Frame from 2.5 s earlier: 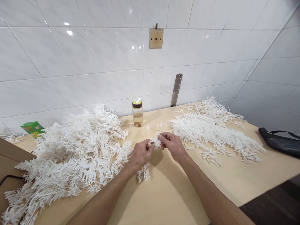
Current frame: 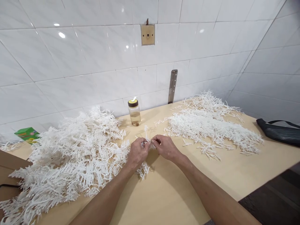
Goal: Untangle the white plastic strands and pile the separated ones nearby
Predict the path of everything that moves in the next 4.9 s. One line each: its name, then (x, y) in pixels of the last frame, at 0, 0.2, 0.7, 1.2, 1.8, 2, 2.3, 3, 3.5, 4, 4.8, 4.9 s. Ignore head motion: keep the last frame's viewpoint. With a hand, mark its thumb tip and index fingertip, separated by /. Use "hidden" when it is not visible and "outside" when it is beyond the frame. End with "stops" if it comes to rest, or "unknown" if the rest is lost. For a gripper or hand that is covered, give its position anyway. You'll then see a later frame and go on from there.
white plastic branched sprig: (148, 151) (148, 151) (148, 151) (146, 154) (150, 153) (150, 153) (148, 154) (150, 153) (150, 153) (153, 157) (148, 154) (149, 154)
left hand: (150, 142)/(149, 144) (149, 142)/(148, 146) (149, 141)/(148, 145) (146, 144)/(147, 149) (151, 143)/(150, 151) (151, 143)/(150, 151) (150, 144)/(150, 151) (151, 143)/(153, 146) (151, 143)/(151, 150) (155, 145)/(156, 152) (149, 144)/(151, 147) (150, 144)/(152, 148)
right hand: (153, 140)/(151, 144) (153, 141)/(151, 144) (153, 142)/(153, 146) (153, 144)/(152, 148) (174, 132)/(174, 134) (176, 131)/(176, 132) (154, 142)/(154, 139) (153, 139)/(153, 142) (154, 139)/(154, 143) (160, 136)/(161, 138) (152, 141)/(151, 143) (153, 140)/(152, 144)

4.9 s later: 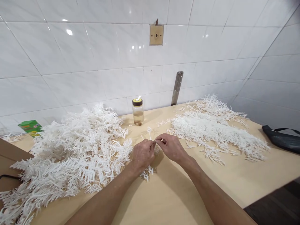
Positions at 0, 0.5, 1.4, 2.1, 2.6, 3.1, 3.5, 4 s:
left hand: (153, 144)/(155, 148) (150, 139)/(152, 142) (155, 137)/(155, 144) (156, 140)/(156, 142) (156, 140)/(156, 143) (157, 138)/(157, 142) (157, 141)/(158, 143) (158, 142)/(157, 143)
right hand: (157, 140)/(155, 144) (184, 132)/(182, 133) (155, 139)/(154, 138) (156, 138)/(154, 137) (158, 138)/(157, 136) (158, 138)/(157, 139) (158, 138)/(158, 141) (159, 140)/(161, 144)

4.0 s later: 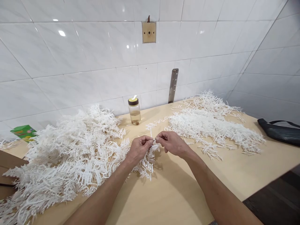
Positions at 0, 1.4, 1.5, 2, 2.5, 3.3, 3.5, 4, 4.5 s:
white plastic branched sprig: (149, 156) (143, 151) (143, 152) (144, 150) (146, 152) (145, 156) stops
left hand: (155, 141)/(155, 142) (141, 139)/(143, 142) (141, 137)/(143, 140) (143, 134)/(144, 137) (146, 134)/(147, 137) (149, 138)/(147, 144) (148, 138)/(147, 144) (148, 138)/(147, 144) (149, 138)/(148, 141)
right hand: (156, 139)/(158, 144) (153, 143)/(152, 146) (158, 138)/(158, 141) (167, 133)/(166, 134) (151, 137)/(152, 141) (154, 135)/(153, 138) (156, 136)/(155, 139) (171, 132)/(169, 133) (151, 136)/(151, 140)

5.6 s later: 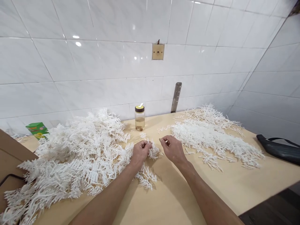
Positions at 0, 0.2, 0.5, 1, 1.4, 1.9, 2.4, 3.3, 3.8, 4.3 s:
left hand: (152, 142)/(151, 147) (153, 142)/(152, 147) (153, 144)/(153, 147) (152, 145)/(151, 151) (153, 146)/(151, 151) (151, 144)/(150, 150) (151, 144)/(152, 149) (151, 145)/(150, 152) stops
right hand: (161, 139)/(161, 143) (156, 143)/(156, 144) (157, 144)/(156, 146) (156, 147)/(155, 148) (157, 146)/(156, 149) (162, 141)/(162, 143) (154, 145)/(153, 146) (155, 145)/(155, 149) (162, 144)/(160, 147) (154, 146)/(153, 148)

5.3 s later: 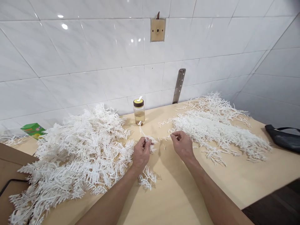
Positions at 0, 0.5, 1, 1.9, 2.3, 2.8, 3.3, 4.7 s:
right hand: (171, 134)/(172, 136) (156, 142)/(155, 140) (155, 143)/(154, 145) (158, 141)/(157, 140) (155, 145)/(153, 145) (157, 141)/(156, 145) stops

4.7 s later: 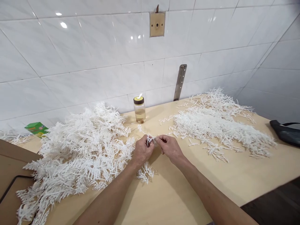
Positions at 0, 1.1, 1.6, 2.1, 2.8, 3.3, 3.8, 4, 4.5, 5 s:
right hand: (156, 138)/(156, 142) (157, 137)/(158, 138) (158, 139)/(158, 143) (156, 142)/(156, 146) (174, 131)/(175, 134) (174, 130)/(176, 131) (156, 141)/(156, 143) (156, 143)/(157, 144) (155, 144)/(154, 146) (153, 142)/(155, 149)

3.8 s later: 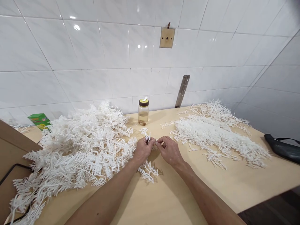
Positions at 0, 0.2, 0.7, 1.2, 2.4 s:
left hand: (155, 139)/(155, 143) (155, 140)/(155, 144) (153, 140)/(152, 144) (154, 139)/(152, 140) (156, 139)/(151, 137)

